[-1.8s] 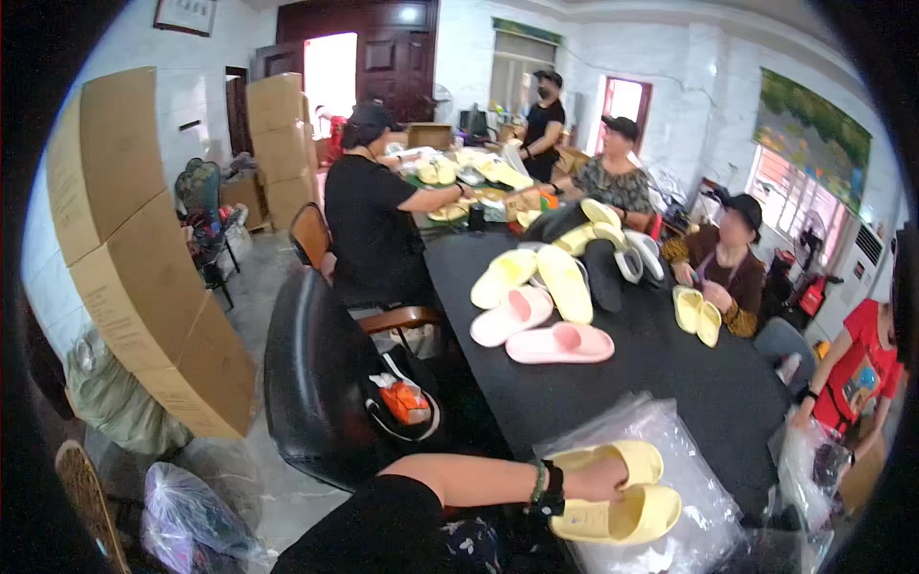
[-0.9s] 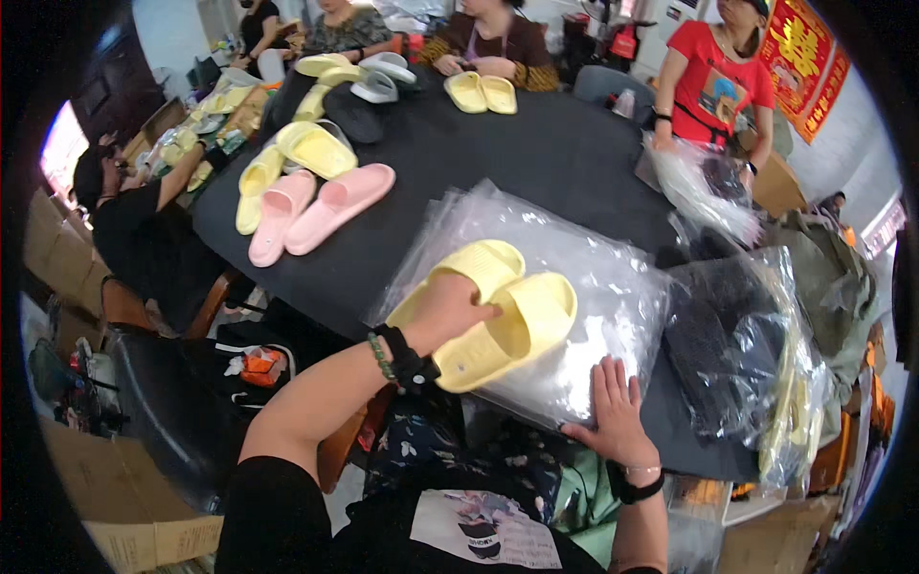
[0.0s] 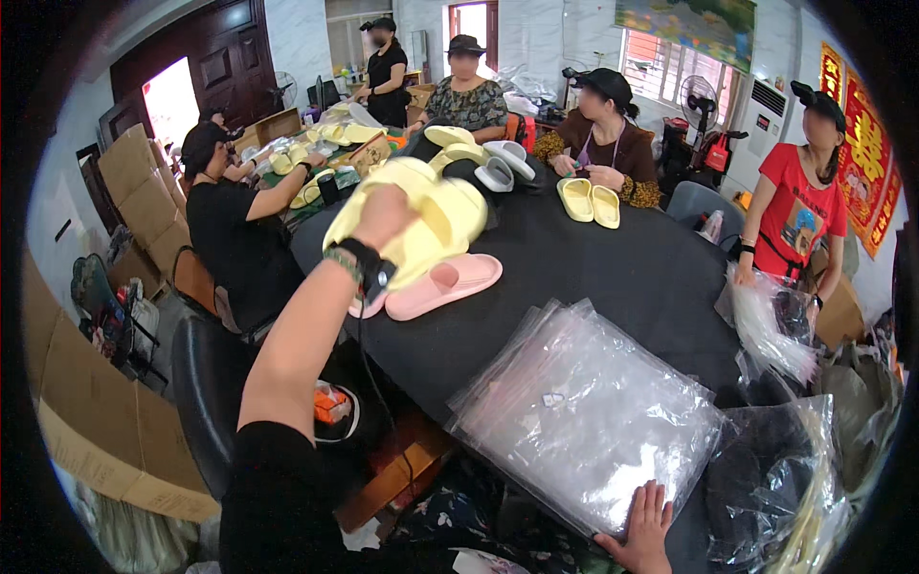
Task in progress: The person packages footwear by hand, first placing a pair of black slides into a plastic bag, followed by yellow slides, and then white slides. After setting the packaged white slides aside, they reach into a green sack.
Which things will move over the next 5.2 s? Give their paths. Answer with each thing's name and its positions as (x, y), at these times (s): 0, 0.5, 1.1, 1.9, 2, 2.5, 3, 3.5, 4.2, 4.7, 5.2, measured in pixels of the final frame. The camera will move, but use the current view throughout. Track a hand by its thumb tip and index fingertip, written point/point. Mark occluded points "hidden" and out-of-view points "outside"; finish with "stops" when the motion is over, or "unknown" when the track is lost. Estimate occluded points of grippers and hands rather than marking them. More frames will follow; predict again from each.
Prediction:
pair of yellow slides: (406, 222) (354, 213) stops
pair of black slides: (758, 495) (758, 495) (758, 495) (758, 495) (758, 495) (758, 495) (738, 488) (740, 485) (738, 508) (804, 451) (675, 333)
clear plastic bag: (765, 485) (765, 485) (765, 485) (765, 485) (765, 485) (765, 485) (744, 481) (744, 477) (742, 503) (808, 446) (693, 336)
left hand: (421, 216)/(402, 215) (476, 288)/(476, 270) (550, 473)/(566, 436) (566, 477)/(578, 439) (565, 480)/(578, 442) (564, 475)/(580, 437) (566, 476)/(581, 436) (571, 474)/(586, 435) (572, 475)/(585, 436) (567, 476)/(581, 438) (561, 474)/(575, 437)
right hand: (599, 537)/(644, 488) (597, 538)/(642, 489) (587, 534)/(632, 485) (763, 502)/(824, 443) (759, 502)/(821, 442) (742, 499)/(781, 431) (751, 490)/(768, 461) (751, 473)/(774, 443) (741, 501)/(764, 473) (836, 468)/(871, 431) (736, 396)/(748, 362)

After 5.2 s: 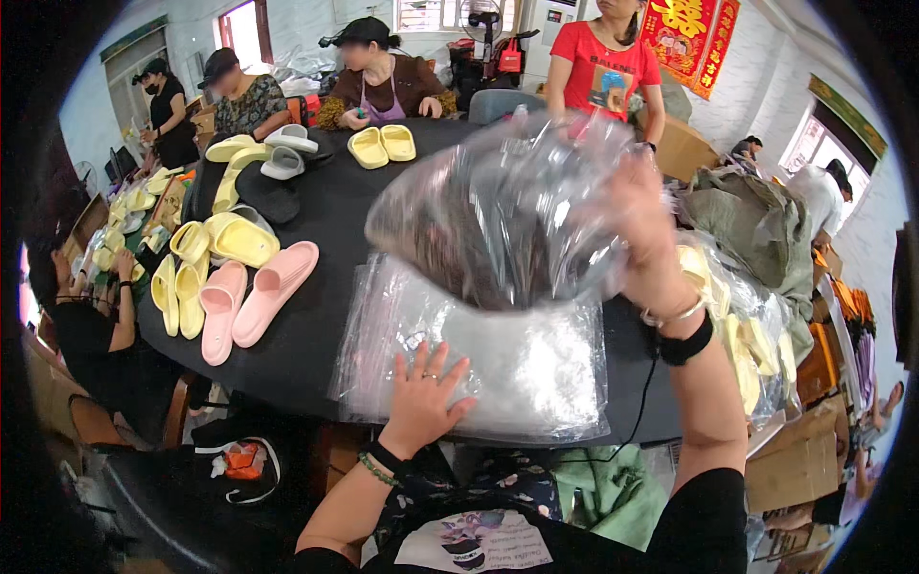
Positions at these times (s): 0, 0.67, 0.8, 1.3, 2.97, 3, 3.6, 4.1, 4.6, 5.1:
pair of black slides: (495, 222) (441, 322) (441, 322) (441, 322) (441, 322) (441, 322) (451, 320) (457, 318) (389, 280) (355, 320)
clear plastic bag: (505, 215) (481, 325) (486, 330) (473, 334) (510, 339) (509, 338) (506, 330) (507, 326) (468, 318) (464, 344)
left hand: (473, 401)/(464, 362) (456, 406)/(438, 380) (445, 416)/(427, 394) (596, 388)/(610, 356) (397, 332)/(389, 305) (400, 330)/(390, 301) (454, 323)/(440, 287) (464, 327)/(443, 304) (393, 285)/(372, 270) (356, 323)/(341, 312)
right hand: (589, 252)/(580, 214) (605, 328)/(589, 305) (619, 300)/(604, 299) (594, 271)/(598, 281) (619, 396)/(636, 350) (618, 397)/(636, 348) (607, 391)/(625, 344) (599, 394)/(615, 340) (594, 392)/(610, 336) (569, 403)/(582, 353)

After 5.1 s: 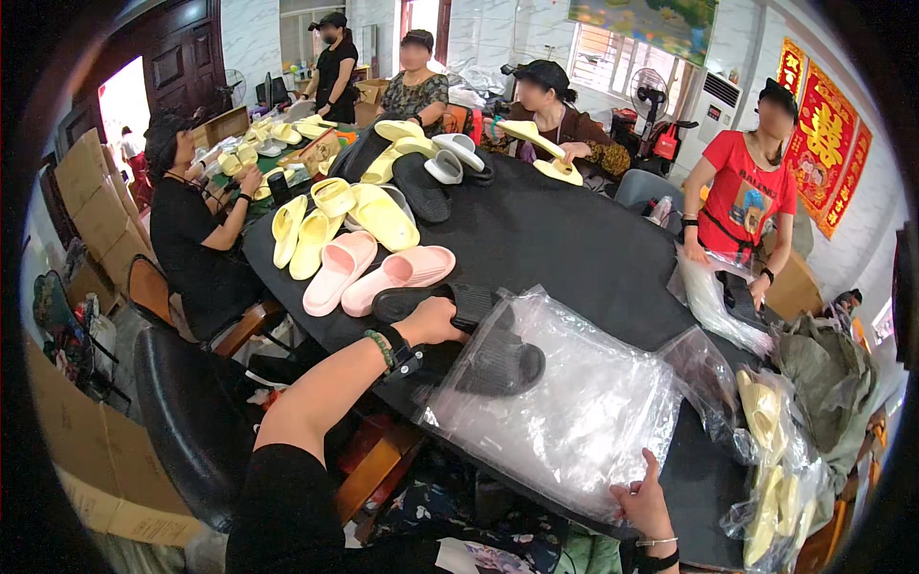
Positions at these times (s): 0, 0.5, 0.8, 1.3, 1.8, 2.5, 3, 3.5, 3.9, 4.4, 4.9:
clear plastic bag: (553, 402) (574, 400) (567, 406) (567, 404) (560, 404) (588, 412) (574, 408) stops
left hand: (463, 340)/(453, 325) (538, 385)/(553, 366) (582, 522)/(621, 493) (568, 534)/(609, 514) (585, 532)/(623, 507) (581, 473)/(608, 445) (561, 462)/(580, 430) (581, 454)/(604, 416) (586, 390)/(597, 356) (583, 366)/(596, 332) (466, 349)/(461, 315)
right hand: (614, 491)/(646, 452) (610, 489)/(650, 455) (653, 452)/(677, 424) (646, 424)/(670, 400) (663, 400)/(679, 380) (633, 523)/(650, 491) (640, 516)/(633, 498) (643, 475)/(665, 427) (610, 471)/(656, 410) (621, 470)/(666, 397) (605, 489)/(640, 421)

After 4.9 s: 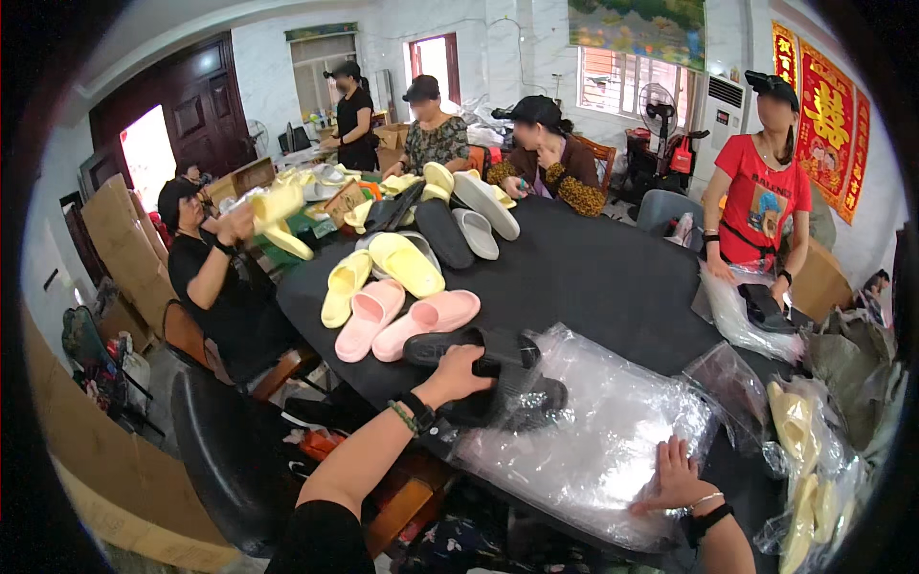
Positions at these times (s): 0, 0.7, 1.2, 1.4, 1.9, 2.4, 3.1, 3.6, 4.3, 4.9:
pair of black slides: (485, 376) (417, 309) (587, 413) (597, 433) (509, 375) (548, 439) (387, 228) (362, 252) stops
pair of yellow slides: (794, 426) (794, 426) (794, 426) (794, 426) (794, 426) (794, 426) (794, 426) (794, 426) (794, 426) (782, 411)
clear plastic bag: (798, 426) (798, 426) (798, 426) (798, 426) (798, 426) (798, 426) (798, 426) (798, 426) (798, 426) (786, 409)
left hand: (491, 384)/(485, 352) (417, 307)/(405, 306) (598, 424)/(591, 414) (616, 431)/(603, 425) (518, 354)/(505, 349) (555, 437)/(544, 426) (374, 218)/(374, 218) (578, 489)/(597, 438) (567, 503)/(586, 462) (566, 500)/(582, 459)
right hand: (633, 513)/(668, 444) (630, 511)/(667, 441) (628, 508)/(659, 448) (632, 512)/(666, 445) (627, 507)/(663, 436) (629, 509)/(665, 439) (626, 506)/(662, 437) (629, 511)/(666, 442) (753, 465)/(791, 402) (764, 432)/(793, 396)

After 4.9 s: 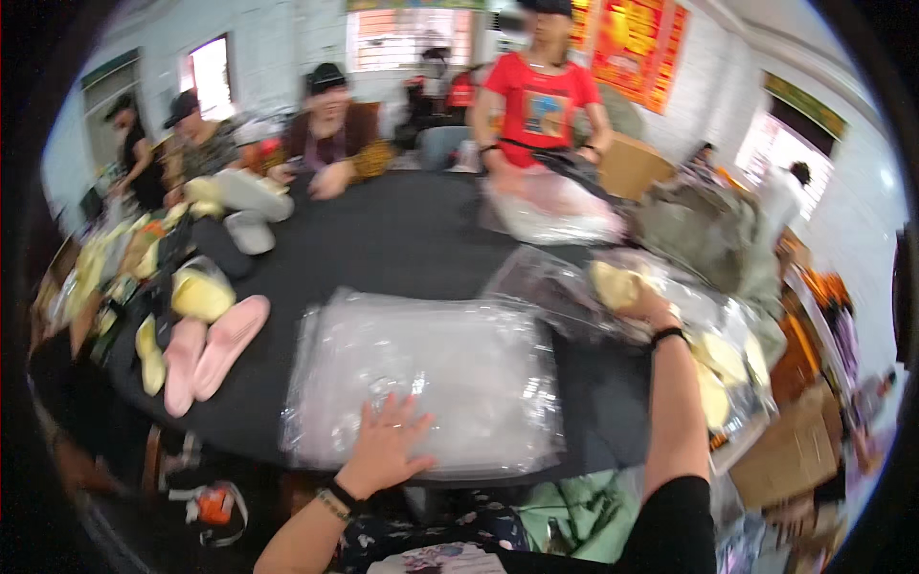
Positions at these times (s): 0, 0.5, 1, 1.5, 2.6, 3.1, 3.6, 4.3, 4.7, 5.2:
pair of yellow slides: (625, 290) (632, 283) (634, 206) (412, 388) (414, 379) (414, 379) (414, 379) (414, 379) (393, 383) (406, 383)
clear plastic bag: (629, 287) (637, 281) (636, 205) (422, 382) (424, 379) (425, 386) (411, 385) (413, 387) (403, 394) (420, 392)
left hand: (435, 457)/(428, 414) (446, 455)/(439, 410) (448, 453)/(442, 411) (333, 412)/(335, 402) (337, 297)/(347, 287) (327, 356)/(338, 356) (296, 339)/(327, 349) (354, 394)/(382, 347) (386, 385)/(424, 355) (428, 379)/(449, 368)
right hand: (614, 315)/(633, 273) (656, 297)/(657, 267) (691, 238)/(693, 197) (502, 465)/(457, 422) unknown

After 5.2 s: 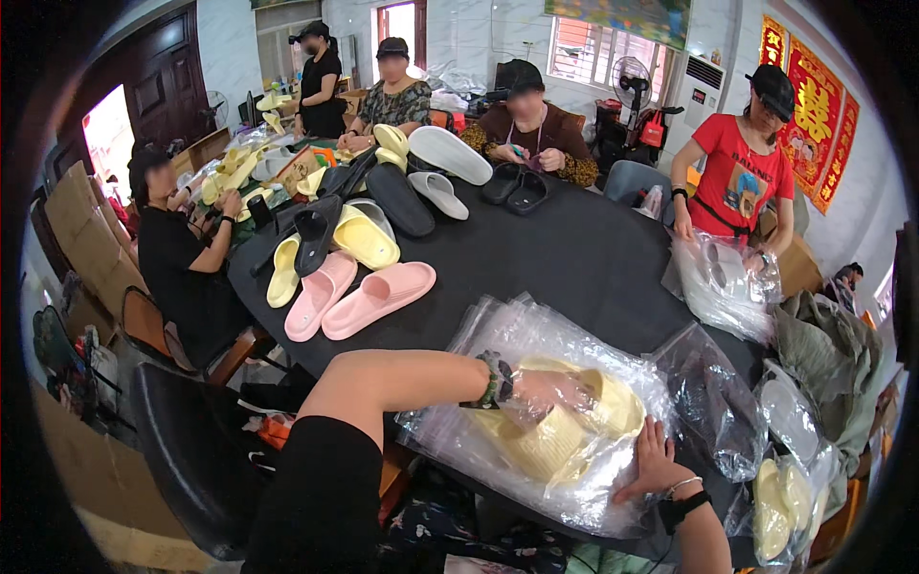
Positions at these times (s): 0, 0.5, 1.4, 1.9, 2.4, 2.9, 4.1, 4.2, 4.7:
pair of yellow slides: (560, 416) (467, 367) (589, 414) (565, 378) (530, 393) (513, 413) (352, 185) stops
left hand: (566, 413)/(588, 411) (461, 369)/(480, 355) (587, 423)/(581, 413) (568, 367)/(571, 366) (541, 399)/(532, 390) (508, 409)/(527, 401) (462, 259)/(467, 228) (493, 293)/(499, 258) (546, 491)/(564, 457)
right hand: (613, 507)/(649, 424) (612, 504)/(646, 421) (591, 513)/(634, 441) (580, 530)/(622, 464) (594, 510)/(621, 464) (588, 514)/(625, 464) (589, 519)/(630, 470) (590, 521)/(633, 471) (630, 490)/(642, 455)

